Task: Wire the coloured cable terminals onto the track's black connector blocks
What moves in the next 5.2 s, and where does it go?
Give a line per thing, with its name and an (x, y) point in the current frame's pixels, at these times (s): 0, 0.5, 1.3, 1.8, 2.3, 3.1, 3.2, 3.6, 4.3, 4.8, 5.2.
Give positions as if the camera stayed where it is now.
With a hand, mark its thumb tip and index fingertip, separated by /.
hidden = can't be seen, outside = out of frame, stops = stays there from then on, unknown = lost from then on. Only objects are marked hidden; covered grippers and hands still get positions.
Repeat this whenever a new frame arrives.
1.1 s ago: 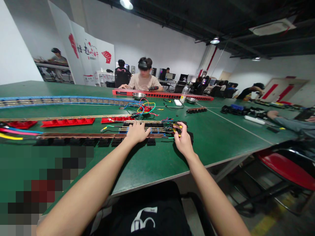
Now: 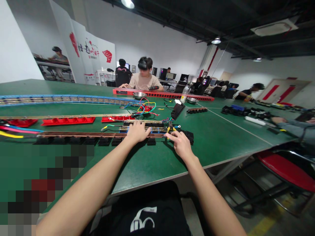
yellow-handled pliers: (170, 130) (170, 130) (173, 130) (175, 132) (179, 131) (179, 130) (179, 130) (188, 142) (186, 143) (183, 144) (182, 148)
black connector block: (177, 110) (180, 114) (182, 117) (182, 118) (182, 124) stops
right hand: (176, 140)/(164, 136) (174, 141)/(164, 133) (175, 132)/(172, 127) (176, 129)/(176, 126) (187, 124)/(184, 126) (179, 127)/(178, 124) (180, 128)/(179, 124) (198, 141)/(191, 137) (191, 142)/(186, 139) (187, 147)/(182, 142) (183, 155)/(178, 147)

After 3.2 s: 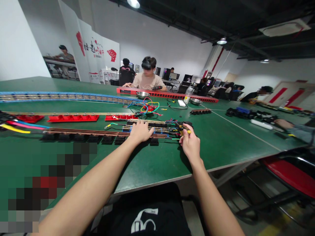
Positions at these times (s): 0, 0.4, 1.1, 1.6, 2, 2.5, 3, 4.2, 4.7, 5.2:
yellow-handled pliers: (184, 131) (193, 144) (190, 145) (187, 146) (186, 150) (185, 149) (185, 150) (185, 149) (184, 149) (190, 148)
right hand: (185, 129)/(183, 125) (204, 144)/(196, 139) (196, 144)/(190, 140) (192, 149)/(186, 143) (187, 157)/(182, 148) (187, 164)/(179, 154) (185, 160)/(180, 147) (192, 145)/(186, 145) (195, 142)/(188, 142) (199, 147)/(192, 144)

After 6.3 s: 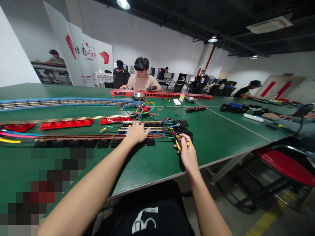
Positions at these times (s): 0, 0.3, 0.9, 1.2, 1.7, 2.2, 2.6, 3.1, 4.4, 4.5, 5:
yellow-handled pliers: (179, 141) (178, 142) (174, 142) (172, 141) (173, 141) (172, 141) (173, 141) (174, 141) (180, 142) stops
black connector block: (187, 134) (187, 134) (189, 129) (188, 126) (189, 127) (188, 126) (189, 127) (189, 130) (187, 134) stops
right hand: (182, 137)/(179, 135) (181, 140)/(176, 138) (171, 147)/(168, 139) (170, 151)/(166, 143) (172, 151)/(167, 144) (171, 151)/(166, 144) (171, 150)/(167, 144) (173, 147)/(169, 143) (181, 139)/(178, 138) (181, 139)/(179, 137) (181, 142)/(180, 138)

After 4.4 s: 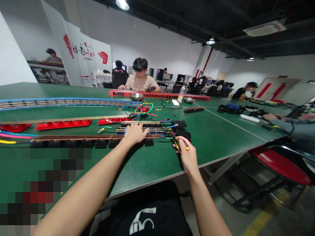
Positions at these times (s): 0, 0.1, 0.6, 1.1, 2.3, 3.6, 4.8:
right hand: (179, 139)/(176, 138) (179, 139)/(177, 137) (179, 143)/(178, 139) (179, 142)/(178, 136) (175, 140)/(173, 133) (171, 144)/(170, 138) (175, 146)/(175, 136)

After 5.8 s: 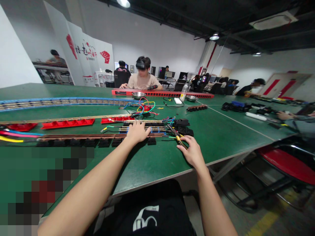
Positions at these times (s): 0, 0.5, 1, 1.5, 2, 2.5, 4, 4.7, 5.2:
yellow-handled pliers: (179, 139) (179, 139) (181, 137) (180, 137) (181, 137) (204, 139) (178, 127) (175, 128) (173, 130)
black connector block: (184, 123) (184, 123) (184, 123) (184, 123) (184, 123) (184, 123) (184, 123) (184, 120) (183, 116)
right hand: (178, 145)/(179, 140) (179, 144)/(180, 141) (182, 140)/(182, 142) (181, 138)/(180, 136) (182, 137)/(180, 133) (209, 136)/(206, 134) (185, 118)/(178, 120) (176, 123)/(173, 122) (170, 129)/(168, 128)

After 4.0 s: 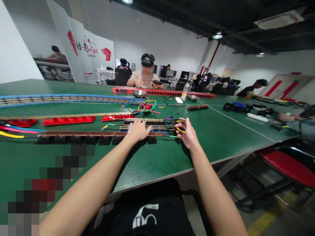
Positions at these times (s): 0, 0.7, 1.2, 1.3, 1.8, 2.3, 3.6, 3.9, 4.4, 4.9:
yellow-handled pliers: (180, 127) (177, 128) (175, 129) (173, 130) (170, 130) (170, 130) (175, 128) (176, 130) (180, 131) (181, 129)
black connector block: (183, 121) (185, 120) (184, 115) (183, 114) (178, 108) (177, 108) (186, 117) (186, 120) stops
right hand: (186, 117)/(180, 119) (178, 122)/(174, 122) (172, 128)/(169, 127) (169, 131)/(167, 128) (166, 136)/(165, 130) (165, 136)/(164, 131) (175, 124)/(173, 123) (181, 122)/(177, 122) (188, 120)/(182, 122) (184, 123)/(180, 123)

